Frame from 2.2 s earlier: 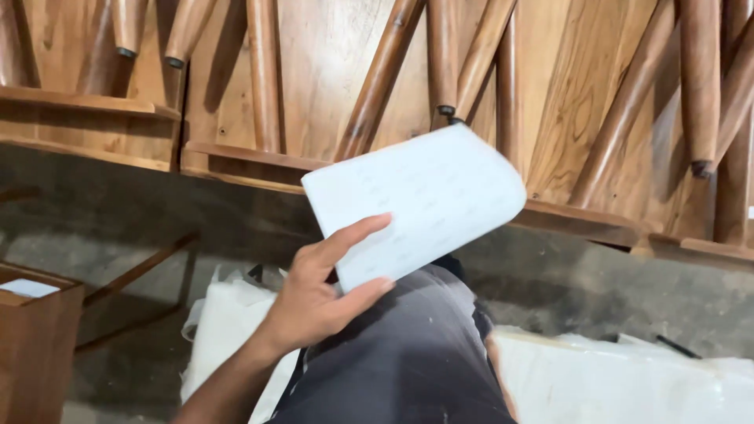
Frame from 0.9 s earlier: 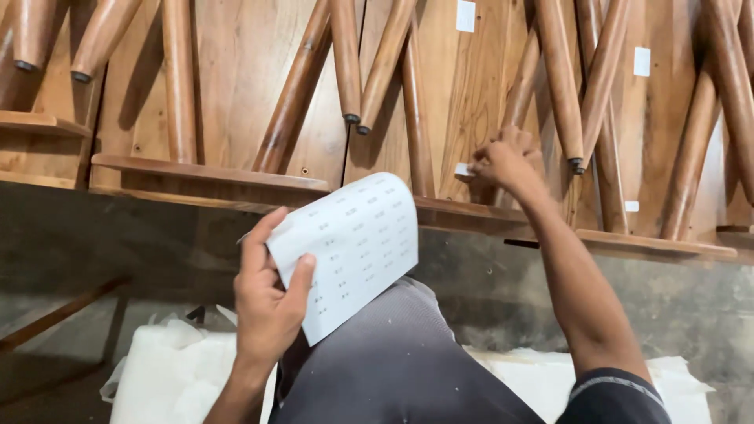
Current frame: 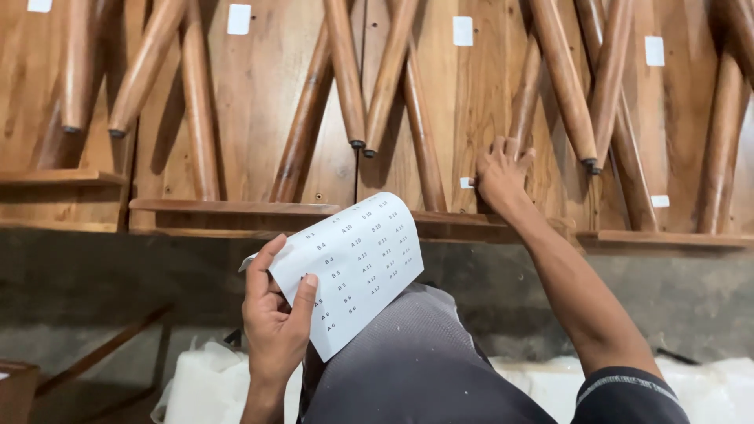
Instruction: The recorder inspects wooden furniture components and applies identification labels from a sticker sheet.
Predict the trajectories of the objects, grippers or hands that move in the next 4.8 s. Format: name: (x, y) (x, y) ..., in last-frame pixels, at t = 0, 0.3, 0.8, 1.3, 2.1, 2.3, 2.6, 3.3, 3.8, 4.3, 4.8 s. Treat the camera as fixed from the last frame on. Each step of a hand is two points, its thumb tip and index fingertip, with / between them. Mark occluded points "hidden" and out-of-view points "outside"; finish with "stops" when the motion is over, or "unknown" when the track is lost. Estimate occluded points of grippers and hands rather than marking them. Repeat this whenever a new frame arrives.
white printed sticker sheet: (351, 269) (361, 262) (368, 262) (368, 266) (371, 260) (374, 266) (387, 250) (399, 237) (367, 182) (395, 173) (390, 172)
small white code label: hidden hidden hidden hidden hidden hidden hidden (401, 274) (501, 244) (585, 247) (518, 245)
left hand: (313, 278)/(283, 239) (320, 269)/(295, 228) (330, 269)/(309, 227) (332, 276)/(313, 234) (340, 273)/(336, 236) (345, 275)/(345, 239) (368, 268)/(358, 233) (386, 272)/(387, 229) (349, 219)/(371, 199) (426, 215)/(467, 192) (428, 215)/(449, 199)
right hand: (475, 180)/(485, 162) (470, 166)/(477, 160) (474, 175)/(477, 174) (479, 167)/(484, 167) (463, 179)/(471, 172) (476, 172)/(475, 170) (448, 202)/(453, 189) (416, 275)/(419, 263) (511, 247)/(514, 247) (579, 247)/(583, 245) (524, 245)/(538, 248)

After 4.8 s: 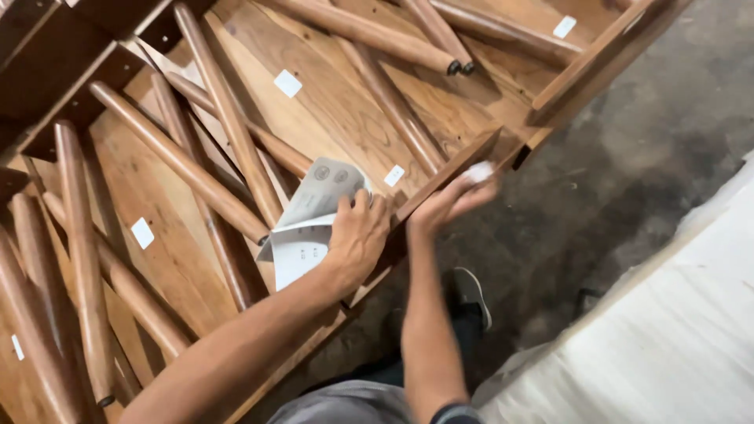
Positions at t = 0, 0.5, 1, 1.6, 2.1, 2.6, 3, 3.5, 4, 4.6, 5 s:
white printed sticker sheet: (313, 221) (306, 216) (306, 220) (309, 216) (307, 217) (307, 217) (305, 216) (308, 227) (306, 229) (308, 231) (302, 235)
small white code label: (478, 172) (529, 124) (449, 209) (439, 189) hidden hidden hidden hidden hidden hidden hidden
left hand: (379, 223)/(384, 194) (375, 223)/(384, 185) (373, 223)/(385, 185) (374, 221)/(387, 183) (375, 222)/(386, 183) (372, 225)/(385, 185) (371, 227)/(380, 181) (373, 224)/(378, 185) (378, 222)/(377, 187) (380, 218)/(378, 191) (375, 224)/(369, 214)
right hand: (480, 167)/(500, 157) (510, 139)/(526, 129) (472, 208)/(479, 202) (443, 191)/(444, 186) (442, 189)/(437, 148) (453, 176)/(429, 159) (427, 198)/(421, 158) (451, 181)/(425, 159) (449, 180)/(428, 159) (449, 179)/(427, 155) (437, 196)/(421, 146)

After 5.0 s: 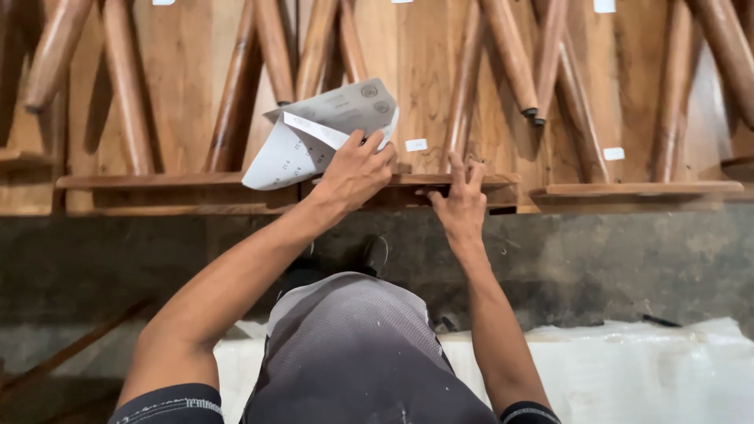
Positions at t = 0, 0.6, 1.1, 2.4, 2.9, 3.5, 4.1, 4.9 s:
white printed sticker sheet: (316, 134) outside outside outside outside outside outside (13, 124)
left hand: (375, 175)/(377, 163) outside outside outside outside outside outside (84, 186)/(111, 155)
right hand: (430, 192)/(454, 149) (387, 233)/(386, 213) (155, 195)/(131, 155) (172, 109)/(195, 123) (187, 114)/(190, 129) (179, 106)/(187, 99) (170, 263)/(213, 229) (115, 177)/(185, 180)

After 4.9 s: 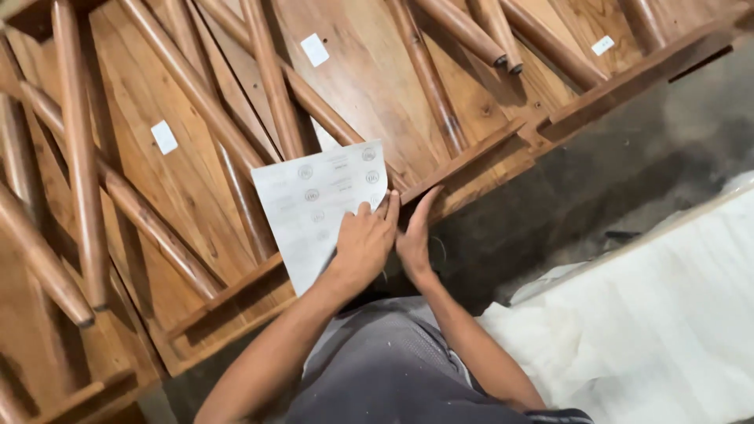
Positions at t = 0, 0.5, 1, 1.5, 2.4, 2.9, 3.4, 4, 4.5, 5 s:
white printed sticker sheet: (316, 206) (310, 208) (309, 215) (302, 213) (304, 214) (305, 223) (304, 263) (326, 281) (314, 280) (330, 274)
left hand: (384, 228)/(393, 190) (368, 226)/(388, 204) (373, 230)/(399, 195) (370, 233)/(396, 199) (366, 223)/(389, 201) (368, 220)/(390, 197) (317, 265)/(324, 202) (317, 279)/(285, 231) (322, 311)/(303, 239) (325, 311)/(314, 230)
right hand: (388, 214)/(438, 187) (458, 162)/(496, 149) (485, 142)/(536, 151) (514, 130)/(560, 134) (442, 212)/(461, 184) (466, 145)/(456, 143) (512, 297)/(505, 284) (450, 240)/(444, 220) (324, 292)/(307, 264) (346, 287)/(336, 261)

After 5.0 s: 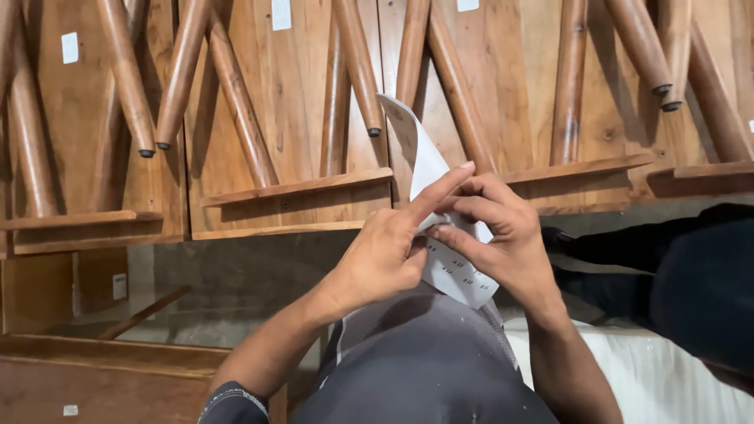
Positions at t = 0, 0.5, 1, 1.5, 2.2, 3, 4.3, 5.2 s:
white printed sticker sheet: (438, 212) (431, 219) (407, 207) (298, 171) (425, 126) (421, 137) (419, 146) (419, 148)
small white code label: (434, 221) (420, 227) (407, 232) (540, 208) hidden hidden hidden hidden
left hand: (416, 244)/(463, 160) (406, 247)/(431, 167) (395, 245)/(391, 167) (341, 239)/(360, 185) (457, 187)/(460, 173) (450, 188)/(456, 165) (453, 190)/(463, 167) (453, 193)/(461, 168)
right hand: (440, 233)/(445, 203) (477, 223)/(477, 206) (423, 234)/(420, 215) (537, 207)/(542, 203) (553, 191)/(560, 186) (560, 180)/(590, 153) (574, 181)/(594, 150) (568, 182)/(588, 152)

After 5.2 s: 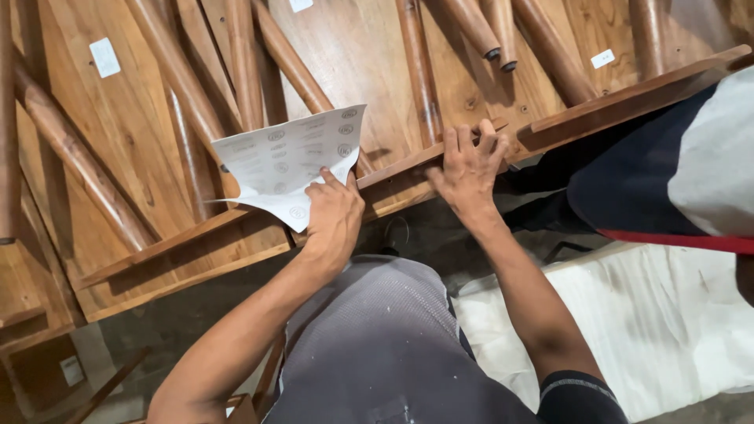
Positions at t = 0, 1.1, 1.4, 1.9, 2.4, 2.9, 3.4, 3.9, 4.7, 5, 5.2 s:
white printed sticker sheet: (289, 165) (233, 139) (353, 221) (304, 209) (288, 220) (218, 252) (207, 248) (204, 252) (187, 253) (168, 251) (155, 260)
small white code label: hidden hidden hidden hidden (354, 192) (391, 137) (392, 148) (392, 146) (392, 142) stops
left hand: (337, 200)/(340, 172) (298, 217)/(310, 160) (307, 239)/(266, 172) (321, 248)/(285, 178) (279, 247)/(259, 194) (201, 292)/(169, 251) (196, 287)/(168, 246) (191, 289)/(171, 244) (173, 291)/(157, 247) (154, 291)/(133, 248) (133, 299)/(125, 269)
right hand: (440, 160)/(446, 128) (458, 162)/(455, 133) (462, 198)/(443, 171) (322, 230)/(304, 202) (347, 179)/(344, 169) (394, 136)/(400, 122) (401, 128)/(404, 115) (387, 132)/(389, 129) (393, 118)/(391, 124) (383, 125)/(380, 128) (382, 135)/(382, 139)

